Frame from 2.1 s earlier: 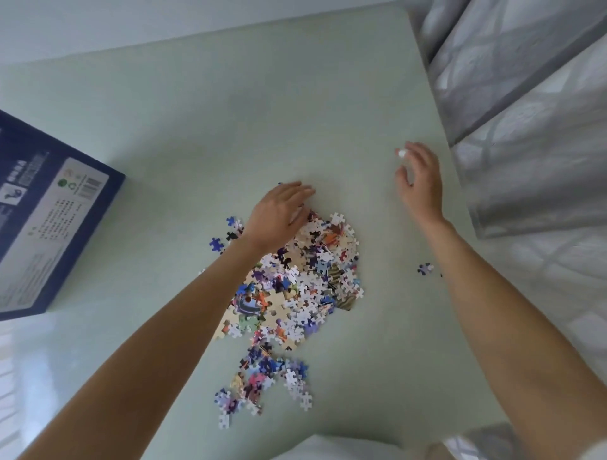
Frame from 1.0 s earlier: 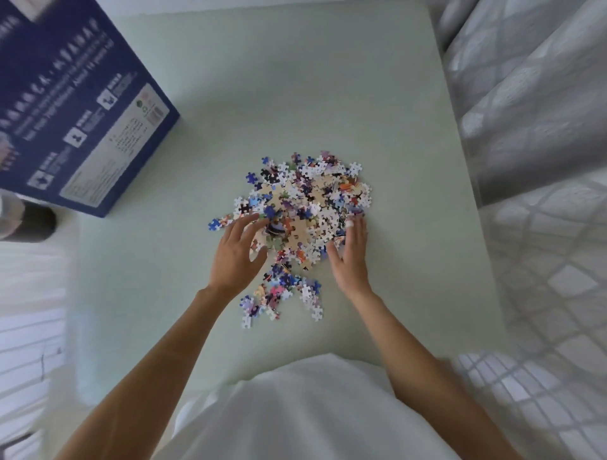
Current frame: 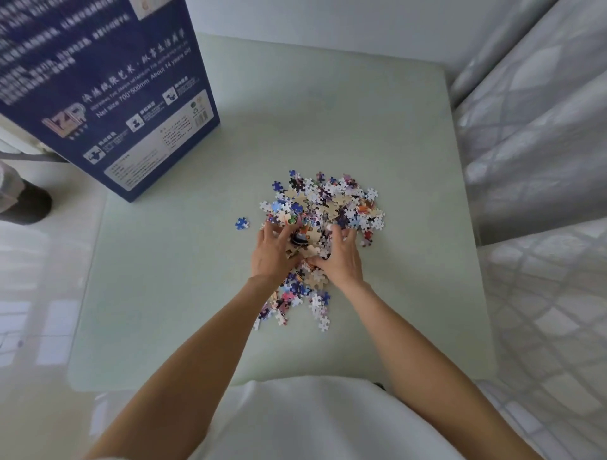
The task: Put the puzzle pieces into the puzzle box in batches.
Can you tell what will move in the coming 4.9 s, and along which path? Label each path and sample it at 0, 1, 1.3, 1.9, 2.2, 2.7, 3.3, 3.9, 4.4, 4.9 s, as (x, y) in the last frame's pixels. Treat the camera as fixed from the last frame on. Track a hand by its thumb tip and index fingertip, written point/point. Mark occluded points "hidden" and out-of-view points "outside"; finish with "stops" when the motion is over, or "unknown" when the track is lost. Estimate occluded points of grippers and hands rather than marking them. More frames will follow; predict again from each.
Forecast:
blue puzzle box: (114, 85) (114, 85) (114, 85) (114, 85) (114, 85) (114, 85) (127, 49) (208, 53) (201, 43) (189, 11)
handful of puzzle pieces: hidden (271, 236) (266, 240) outside outside outside hidden hidden hidden hidden
handful of puzzle pieces: hidden (308, 228) (317, 225) outside outside outside hidden hidden hidden hidden
left hand: (302, 257)/(296, 222) (277, 239)/(272, 229) (270, 243)/(268, 233) outside outside outside outside outside outside (263, 151)/(256, 130)
right hand: (308, 256)/(329, 230) (298, 233)/(304, 219) (313, 229)/(317, 219) (216, 9)/outside outside outside outside outside outside (316, 164)/(312, 143)

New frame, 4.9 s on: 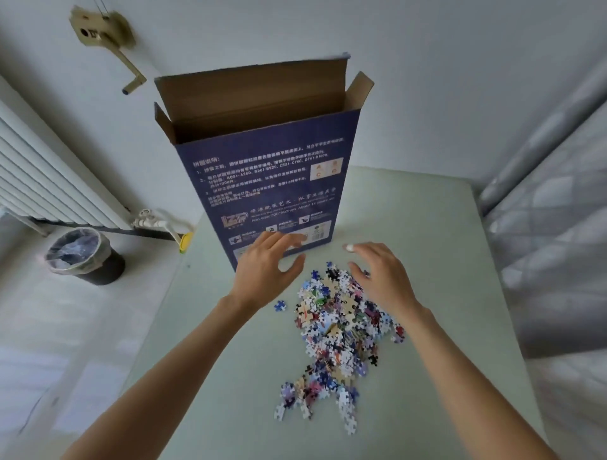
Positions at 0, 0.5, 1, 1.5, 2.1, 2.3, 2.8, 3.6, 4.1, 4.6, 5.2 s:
pile of puzzle pieces: (337, 334) (351, 324) (348, 324) (341, 322) (341, 322) (341, 322) (341, 322) (341, 322) (337, 324) (334, 332) (335, 334)
handful of puzzle pieces: hidden hidden (328, 305) (320, 293) (313, 188) (273, 66) (257, 116) hidden hidden hidden hidden
handful of puzzle pieces: hidden hidden (358, 308) (368, 298) (366, 204) (354, 144) (298, 79) hidden hidden hidden hidden
left hand: (306, 252)/(303, 235) (338, 339)/(338, 282) (332, 315)/(332, 291) (322, 294)/(320, 288) (310, 190)/(314, 174) (271, 66)/(270, 48) (265, 110)/(265, 102) (295, 182)/(297, 176) (312, 288)/(292, 257) (329, 313)/(315, 272) (324, 313)/(318, 290)
right hand: (349, 262)/(347, 245) (343, 326)/(365, 291) (348, 316)/(364, 296) (363, 302)/(370, 282) (357, 212)/(364, 190) (347, 147)/(352, 128) (291, 85)/(287, 64) (326, 180)/(325, 170) (360, 289)/(380, 271) (333, 308)/(346, 285) (343, 302)/(351, 288)

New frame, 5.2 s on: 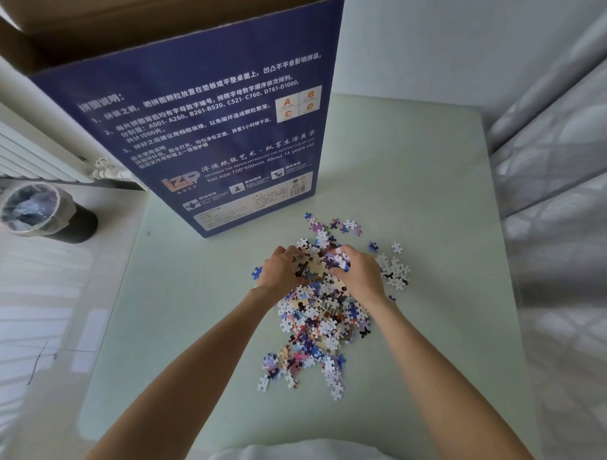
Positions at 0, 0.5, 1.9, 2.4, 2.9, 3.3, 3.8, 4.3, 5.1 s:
pile of puzzle pieces: (321, 308) (321, 308) (321, 308) (313, 314) (313, 313) (309, 324) (303, 331) stops
handful of puzzle pieces: (302, 266) (286, 265) hidden hidden hidden hidden hidden hidden hidden
handful of puzzle pieces: (337, 260) (358, 261) hidden hidden hidden hidden hidden hidden hidden
handful of puzzle pieces: hidden hidden hidden hidden hidden (294, 298) (278, 285) (172, 36) outside
handful of puzzle pieces: hidden hidden hidden hidden hidden (323, 301) (329, 287) (300, 36) outside
left hand: (308, 278)/(300, 253) (293, 272)/(295, 258) (158, 13)/outside (291, 286)/(276, 244) (306, 328)/(300, 274) (293, 307)/(292, 283) (272, 285)/(281, 276) (154, 32)/outside outside
right hand: (329, 267)/(337, 249) (352, 266)/(353, 246) outside (341, 298)/(355, 265) (309, 324)/(325, 285) (314, 312)/(325, 291) (321, 293)/(328, 273) (272, 59)/(284, 9) outside

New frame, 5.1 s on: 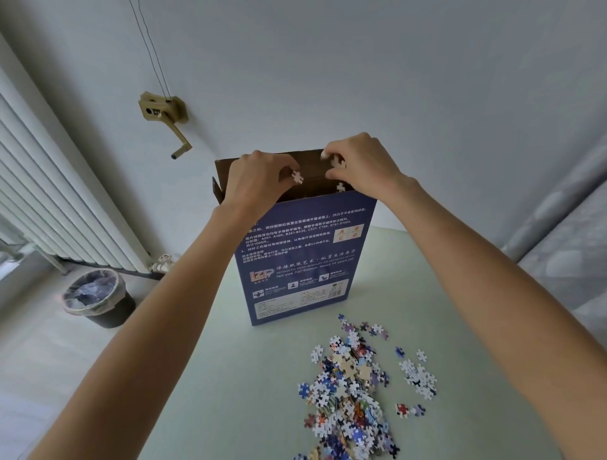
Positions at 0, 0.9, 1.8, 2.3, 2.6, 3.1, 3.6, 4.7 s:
pile of puzzle pieces: (349, 396) (349, 396) (345, 416) (339, 418) (335, 415) (343, 412) stops
handful of puzzle pieces: hidden hidden (326, 403) (317, 388) (316, 390) (306, 389) (299, 318) hidden
handful of puzzle pieces: hidden hidden (352, 404) (349, 406) (337, 393) (363, 381) (355, 172) hidden
left hand: (298, 168)/(299, 160) (333, 343)/(332, 320) (336, 414)/(330, 386) (313, 393)/(315, 381) (315, 391)/(317, 380) (302, 392)/(306, 381) (295, 328)/(300, 311) (305, 202)/(309, 195)
right hand: (327, 170)/(324, 153) (378, 356)/(377, 342) (353, 414)/(353, 386) (346, 417)/(350, 384) (341, 398)/(334, 365) (353, 384)/(354, 367) (345, 182)/(344, 160) (348, 196)/(348, 186)

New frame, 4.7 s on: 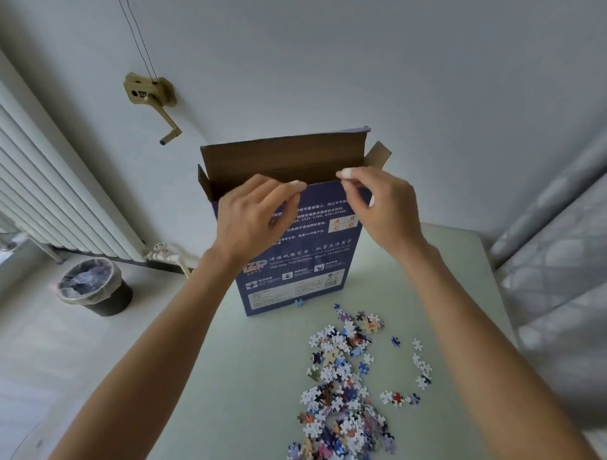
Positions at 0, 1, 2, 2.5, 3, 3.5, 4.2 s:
pile of puzzle pieces: (341, 398) (340, 396) (335, 416) (329, 425) (330, 420) stops
handful of puzzle pieces: hidden hidden hidden (321, 390) (315, 382) (300, 259) (273, 178)
handful of puzzle pieces: hidden hidden hidden (342, 393) (345, 383) (362, 280) (307, 167)
left hand: (297, 191)/(301, 184) (333, 330)/(322, 304) (332, 419)/(330, 366) (324, 392)/(320, 380) (315, 381)/(319, 375) (306, 259)/(312, 249) (284, 182)/(286, 172)
right hand: (343, 185)/(343, 173) (352, 325)/(367, 302) (339, 422)/(347, 369) (338, 402)/(340, 379) (341, 384)/(344, 372) (352, 287)/(353, 283) (306, 165)/(301, 150)

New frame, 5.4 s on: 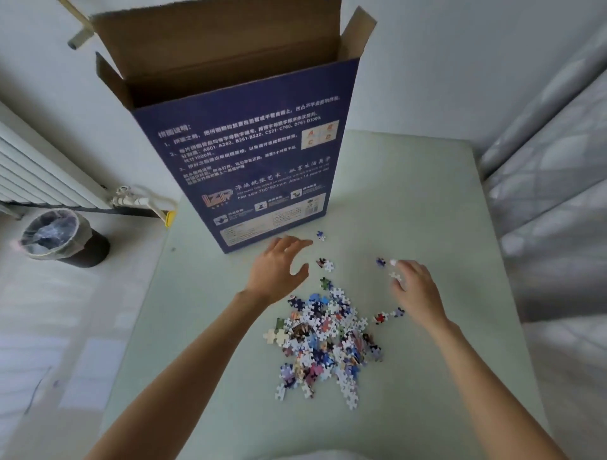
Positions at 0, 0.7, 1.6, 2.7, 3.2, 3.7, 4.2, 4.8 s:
handful of puzzle pieces: hidden hidden (312, 331) (263, 224) (220, 32) (218, 60) hidden hidden
handful of puzzle pieces: hidden hidden (334, 327) (354, 94) (272, 31) (271, 27) hidden hidden
left hand: (310, 260)/(311, 236) (310, 366)/(306, 303) (318, 346)/(315, 308) (280, 227)/(283, 222) (227, 25)/(227, 16) (245, 62)/(240, 47) (247, 112)/(251, 109) (286, 270)/(274, 245)
right hand: (397, 280)/(393, 264) (325, 374)/(339, 311) (324, 336)/(337, 319) (327, 107)/(344, 87) (261, 48)/(256, 31) (259, 52)/(259, 32) (294, 115)/(299, 100) (316, 260)/(316, 235)

